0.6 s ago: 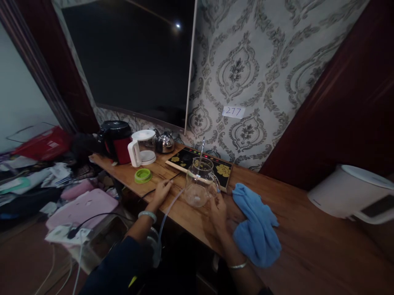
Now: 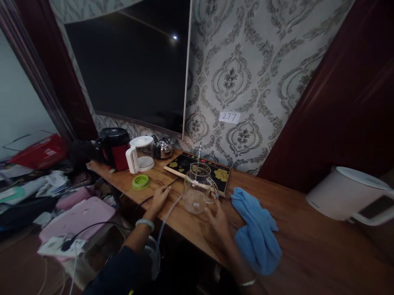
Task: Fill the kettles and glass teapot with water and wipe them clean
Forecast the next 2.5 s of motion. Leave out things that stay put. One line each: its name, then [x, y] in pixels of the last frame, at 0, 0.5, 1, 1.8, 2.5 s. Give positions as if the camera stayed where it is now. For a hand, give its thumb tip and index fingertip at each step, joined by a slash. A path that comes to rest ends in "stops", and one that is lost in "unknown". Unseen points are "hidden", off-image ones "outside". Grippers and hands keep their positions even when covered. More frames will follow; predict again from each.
right hand: [207, 207]/[209, 195] [240, 217]/[238, 208] [241, 217]/[237, 209] [241, 217]/[238, 211] [245, 218]/[241, 211]

